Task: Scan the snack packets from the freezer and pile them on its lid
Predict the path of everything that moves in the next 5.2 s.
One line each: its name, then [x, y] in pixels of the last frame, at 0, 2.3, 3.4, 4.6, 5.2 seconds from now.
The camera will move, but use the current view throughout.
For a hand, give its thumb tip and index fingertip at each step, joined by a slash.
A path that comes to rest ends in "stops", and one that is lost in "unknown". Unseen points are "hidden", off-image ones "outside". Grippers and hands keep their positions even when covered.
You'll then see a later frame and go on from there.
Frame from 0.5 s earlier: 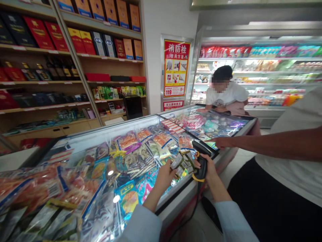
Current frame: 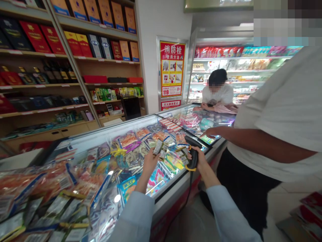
black and yellow barcode scanner: [193, 153] [116, 216] [116, 220] [143, 198] [159, 185]
right hand: [192, 147]/[191, 149] [110, 205]/[107, 207] [110, 212]/[107, 212] [139, 188]/[138, 187] [156, 179]/[155, 177]

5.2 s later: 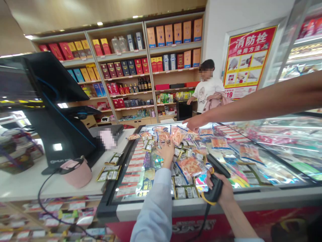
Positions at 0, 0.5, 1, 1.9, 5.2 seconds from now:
black and yellow barcode scanner: [216, 182] [219, 179] [225, 180] [277, 185] hidden
sliding glass freezer lid: [186, 160] [186, 160] [186, 160] [186, 160] [204, 153]
orange snack packet with blue edges: [133, 136] [143, 136] [151, 135] [153, 137] [153, 137]
right hand: [213, 174]/[212, 173] [217, 174]/[214, 174] [226, 174]/[223, 174] [282, 187]/[276, 179] unknown

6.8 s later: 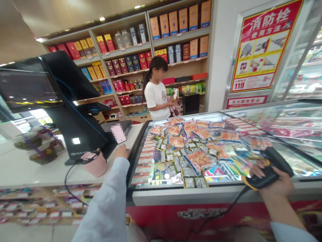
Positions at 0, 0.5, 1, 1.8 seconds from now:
black and yellow barcode scanner: [269, 171] [266, 169] [261, 170] [261, 170]
orange snack packet with blue edges: [157, 130] [157, 130] [162, 125] [168, 126]
right hand: [271, 168]/[269, 164] [267, 165]/[263, 163] [262, 163]/[258, 163] [264, 164]/[259, 164]

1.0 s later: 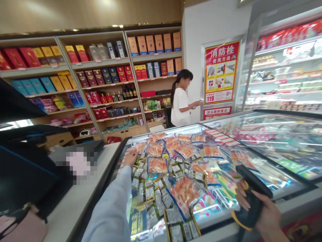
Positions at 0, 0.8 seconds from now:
orange snack packet with blue edges: [139, 148] [147, 147]
left hand: [137, 152]/[137, 150] [182, 137]/[178, 134]

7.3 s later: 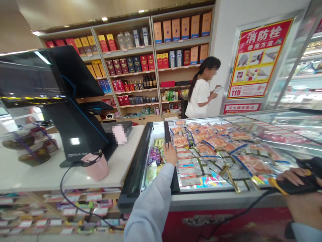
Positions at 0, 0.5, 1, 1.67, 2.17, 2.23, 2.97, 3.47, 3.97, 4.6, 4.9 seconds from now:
black and yellow barcode scanner: [304, 182] [281, 174] [274, 173] [266, 173] [234, 148] [227, 146] [208, 141] [198, 128] [176, 129] [224, 144] [228, 166]
sliding glass freezer lid: [226, 149] [202, 151] [190, 152] stops
orange snack packet with blue edges: [254, 165] [254, 165] [254, 165] [254, 165] [203, 168] [203, 167] [162, 158] stops
heap of orange and green snack packets: [216, 147] [216, 147] [216, 147] [216, 147] [180, 145] [179, 146] [168, 148] [164, 154] [164, 153] [167, 153] [167, 153]
left hand: [173, 150]/[173, 144] [149, 152]/[145, 145] [140, 152]/[136, 145] [138, 153]/[132, 146] [206, 193]/[213, 176] [204, 187]/[211, 173] [158, 177]/[161, 165] unknown
right hand: [310, 177]/[306, 176] [281, 170]/[279, 166] unknown

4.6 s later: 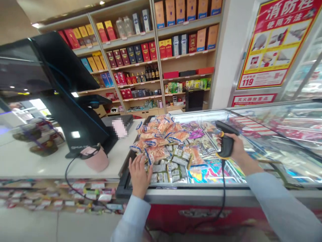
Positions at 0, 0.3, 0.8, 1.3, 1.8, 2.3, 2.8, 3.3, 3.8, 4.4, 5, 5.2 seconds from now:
black and yellow barcode scanner: [226, 140] [229, 164] [230, 165] [211, 132] [198, 138] [198, 138] [198, 139] [216, 137] [296, 153] outside [266, 135] [219, 136]
orange snack packet with blue edges: [157, 154] [157, 154] [159, 153] [156, 132] [154, 112] [156, 111] [155, 112] [160, 109] [221, 130] [225, 130] hidden hidden
left hand: [150, 166]/[146, 156] [152, 165]/[146, 156] [154, 156]/[151, 163] unknown
right hand: [225, 135]/[222, 134] [228, 158]/[225, 158] [226, 158]/[224, 158] [207, 128]/[203, 130] [192, 140]/[192, 142] [193, 140]/[193, 143] [193, 142]/[193, 144] [213, 134]/[208, 136] [295, 146]/[286, 146] outside [269, 130]/[262, 130] [220, 131]/[216, 131]

